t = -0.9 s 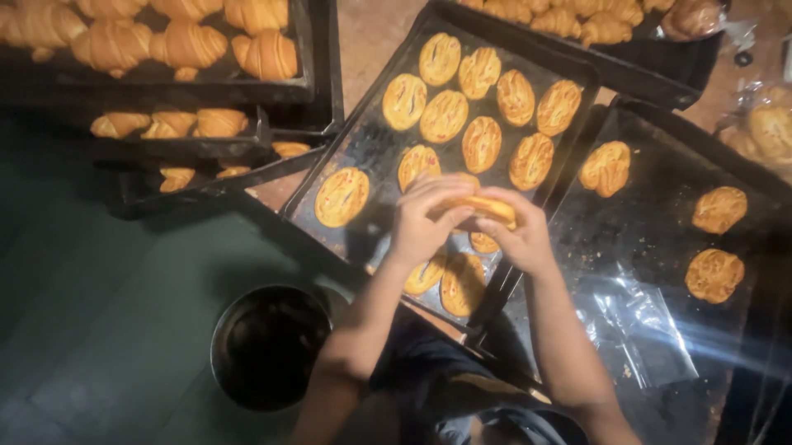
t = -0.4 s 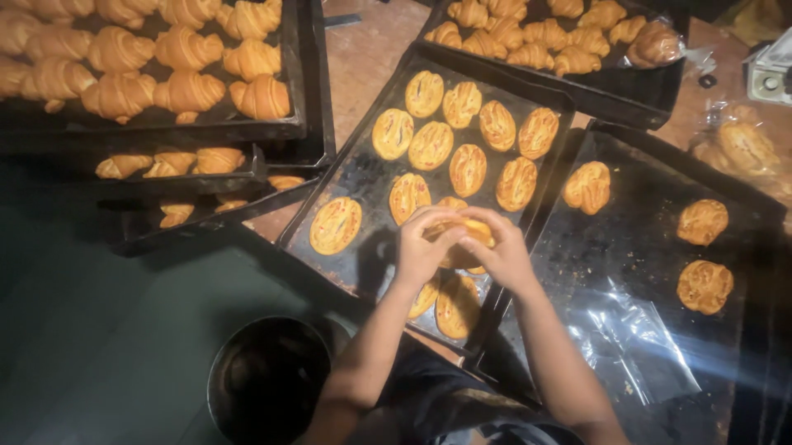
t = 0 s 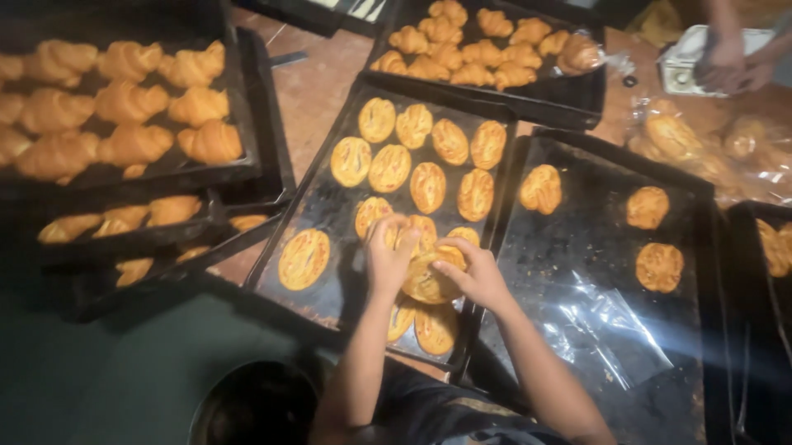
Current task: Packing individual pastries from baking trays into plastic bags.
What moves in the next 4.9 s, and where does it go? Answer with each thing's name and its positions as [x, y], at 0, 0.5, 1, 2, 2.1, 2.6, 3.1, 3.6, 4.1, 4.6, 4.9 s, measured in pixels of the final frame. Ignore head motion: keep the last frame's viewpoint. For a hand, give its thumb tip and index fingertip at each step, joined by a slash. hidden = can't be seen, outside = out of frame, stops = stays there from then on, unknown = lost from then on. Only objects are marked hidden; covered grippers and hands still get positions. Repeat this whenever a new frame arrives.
oval golden puff pastry: [433, 274] [452, 280] [444, 280] [433, 263] [442, 247] [436, 254] [508, 235] [530, 241] [554, 249] [592, 280] [567, 291]
oval golden puff pastry: [303, 258] [303, 258] [303, 258] [303, 258] [303, 258] [302, 223] [478, 362] outside outside outside outside
left hand: [411, 227]/[406, 229] [452, 248]/[448, 249] [431, 251]/[429, 252] [374, 249]/[358, 233] [353, 258]/[333, 228] [328, 246]/[289, 213] [375, 233]/[409, 202] [471, 244]/[492, 218] [541, 280]/[512, 233] [529, 287]/[527, 228] [510, 248]/[523, 240]
right hand: [434, 266]/[439, 246] [449, 269]/[457, 250] [443, 267]/[449, 250] [437, 261]/[446, 243] [443, 253]/[447, 232] [443, 259]/[441, 239] [520, 245]/[532, 229] [540, 292]/[528, 270] [553, 280]/[574, 234] [609, 291]/[614, 251] [582, 296]/[580, 264]

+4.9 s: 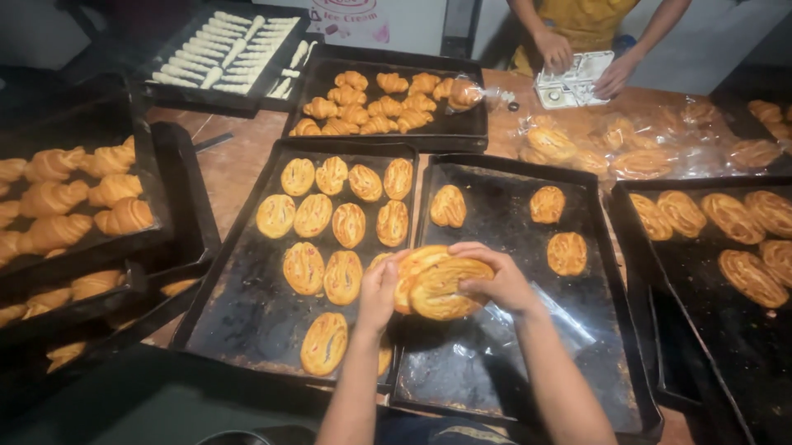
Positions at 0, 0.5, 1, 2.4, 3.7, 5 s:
oval golden puff pastry: [450, 288] [437, 295] [431, 274] [541, 420] [440, 309] [564, 259]
clear plastic bag: [514, 324] [514, 324] [514, 324] [502, 341] [396, 231] [509, 276]
left hand: [392, 262]/[409, 253] [397, 267]/[413, 255] [415, 268]/[401, 244] [487, 350]/[492, 342] [412, 263]/[414, 253] [529, 248]/[529, 240]
right hand: [462, 289]/[455, 261] [444, 291]/[439, 262] [452, 273]/[457, 236] [564, 437]/[572, 409] [446, 341]/[463, 313] [579, 289]/[590, 257]

